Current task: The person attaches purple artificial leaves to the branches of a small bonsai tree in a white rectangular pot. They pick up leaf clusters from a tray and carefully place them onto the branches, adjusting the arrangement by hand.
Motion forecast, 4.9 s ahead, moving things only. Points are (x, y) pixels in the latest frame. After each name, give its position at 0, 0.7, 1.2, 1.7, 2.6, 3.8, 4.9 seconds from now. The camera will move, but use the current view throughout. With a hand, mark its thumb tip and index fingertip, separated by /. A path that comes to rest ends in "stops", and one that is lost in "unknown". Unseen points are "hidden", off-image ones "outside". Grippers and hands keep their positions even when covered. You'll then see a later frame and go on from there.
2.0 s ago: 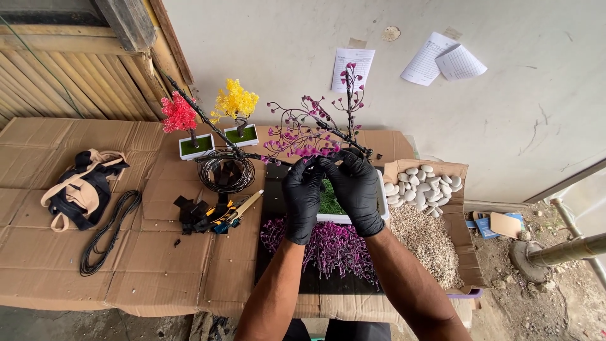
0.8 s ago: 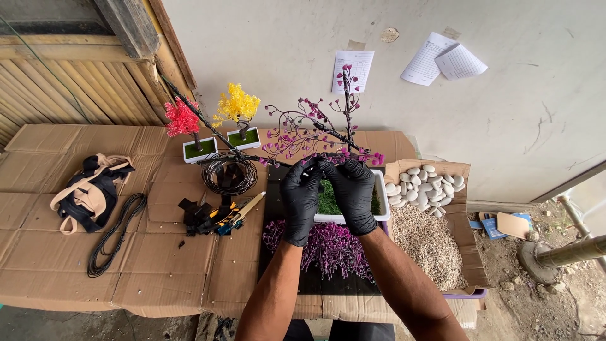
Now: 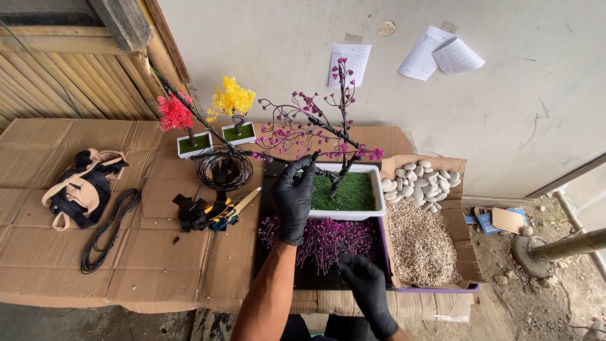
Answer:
purple leaf sprig: hidden hidden hidden hidden hidden (324, 247) (317, 218)
left hand: (313, 168)/(310, 162) (291, 254)/(289, 246) (306, 278)/(308, 268) (329, 273)/(329, 259) (326, 271)/(325, 263) (326, 259)/(327, 250) (332, 240)/(331, 235)
right hand: (340, 268)/(341, 258) (345, 290)/(344, 276) (351, 269)/(341, 255) (347, 266)/(342, 252) (355, 251)/(353, 241) (377, 255)/(377, 252) (354, 239)/(355, 222)

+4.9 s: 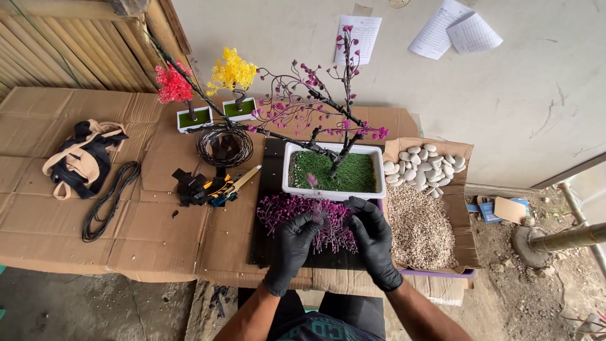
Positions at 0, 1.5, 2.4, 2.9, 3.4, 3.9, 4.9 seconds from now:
purple leaf sprig: (314, 194) (318, 189) (317, 194) (320, 192) (321, 191) (272, 153) (295, 142)
left hand: (329, 217)/(328, 212) (311, 210)/(306, 200) (314, 200)/(307, 199) (308, 198)/(306, 197) (310, 197)/(308, 195) (307, 150)/(287, 135) (309, 138)/(303, 132)
right hand: (351, 216)/(353, 200) (307, 206)/(313, 204) (309, 206)/(319, 198) (306, 200)/(316, 202) (309, 201)/(317, 199) (317, 149)/(320, 137) (306, 138)/(311, 135)

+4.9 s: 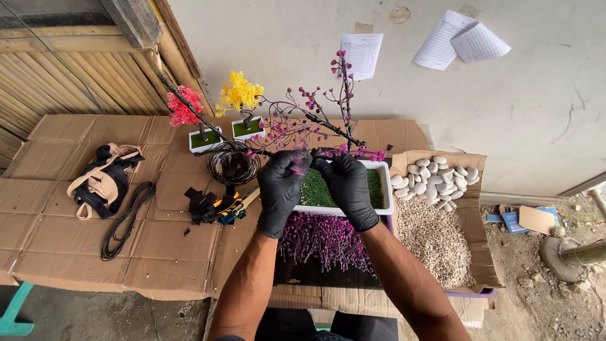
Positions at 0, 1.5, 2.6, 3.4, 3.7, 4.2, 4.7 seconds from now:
purple leaf sprig: (297, 163) (277, 150) (284, 157) (309, 141) (311, 136) (310, 139) (301, 138)
left hand: (311, 159)/(305, 153) (308, 155)/(308, 159) (311, 153)/(304, 155) (310, 156)/(303, 151) (311, 155)/(304, 151) (309, 158)/(304, 154) (301, 150)/(296, 142)
right hand: (309, 158)/(313, 155) (307, 159)/(314, 154) (309, 161)/(319, 159) (305, 158)/(314, 158) (306, 160)/(313, 159) (308, 160)/(313, 156) (334, 175)/(340, 167)

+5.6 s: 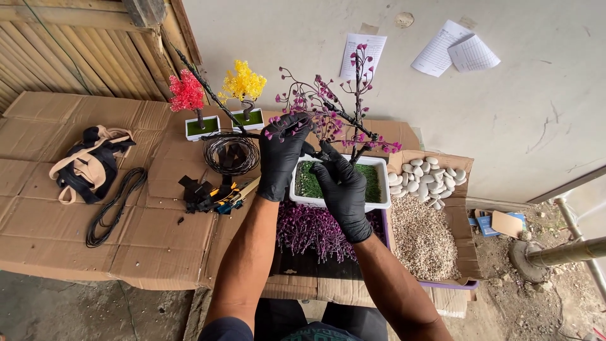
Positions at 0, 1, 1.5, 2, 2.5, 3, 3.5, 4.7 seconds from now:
left hand: (305, 126)/(301, 118) (295, 135)/(291, 130) (300, 134)/(304, 126) (300, 127)/(306, 124) (288, 184)/(282, 177) unknown
right hand: (312, 165)/(321, 145) (343, 176)/(343, 165) (345, 213)/(343, 203) (355, 234)/(352, 225) (347, 268)/(342, 259) (348, 286)/(344, 278) (361, 304)/(358, 294) (379, 187)/(379, 187)

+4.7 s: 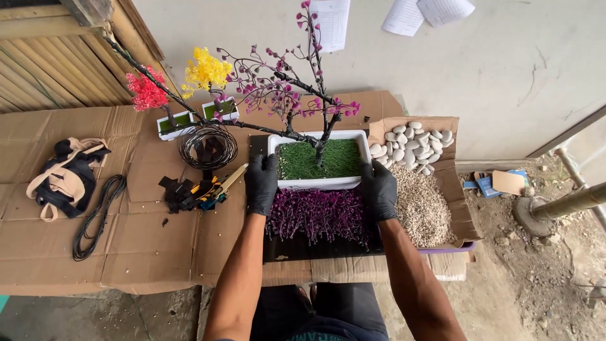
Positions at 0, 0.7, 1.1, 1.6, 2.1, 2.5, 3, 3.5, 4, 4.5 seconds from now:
left hand: (274, 154)/(272, 158) (277, 154)/(274, 159) (277, 155)/(274, 159) (279, 156)/(275, 156) (280, 154)/(275, 153) (281, 160)/(277, 159) (280, 156)/(277, 157) (299, 212)/(297, 203) (326, 226)/(325, 216) (334, 229)/(329, 218)
right hand: (360, 162)/(361, 161) (365, 154)/(365, 152) (367, 153)/(365, 152) (369, 150)/(367, 149) (368, 150)/(367, 148) (369, 153)/(371, 151) (370, 175)/(382, 163) (330, 203)/(332, 192) (327, 196)/(325, 192) (341, 220)/(340, 220)

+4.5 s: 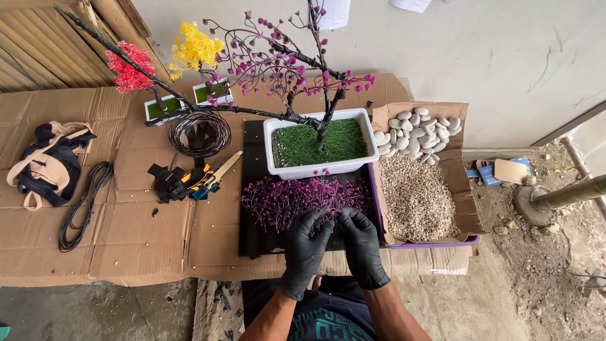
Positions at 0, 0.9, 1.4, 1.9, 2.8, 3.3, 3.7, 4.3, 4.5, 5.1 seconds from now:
purple leaf sprig: (327, 197) (299, 206) (242, 151) (246, 138) (246, 135) (248, 136) (254, 141) (260, 144) (267, 146) (271, 147)
left hand: (331, 222)/(326, 211) (316, 210)/(313, 205) (287, 138)/(277, 134) (285, 120)/(270, 118) (283, 115)/(270, 115) (287, 116)/(274, 117) (289, 121)/(277, 123) (297, 120)/(282, 126) (290, 126)/(286, 132) (294, 122)/(290, 127)
right hand: (340, 212)/(339, 212) (319, 214)/(320, 211) (312, 161)/(315, 157) (299, 118)/(299, 109) (295, 116)/(295, 110) stops

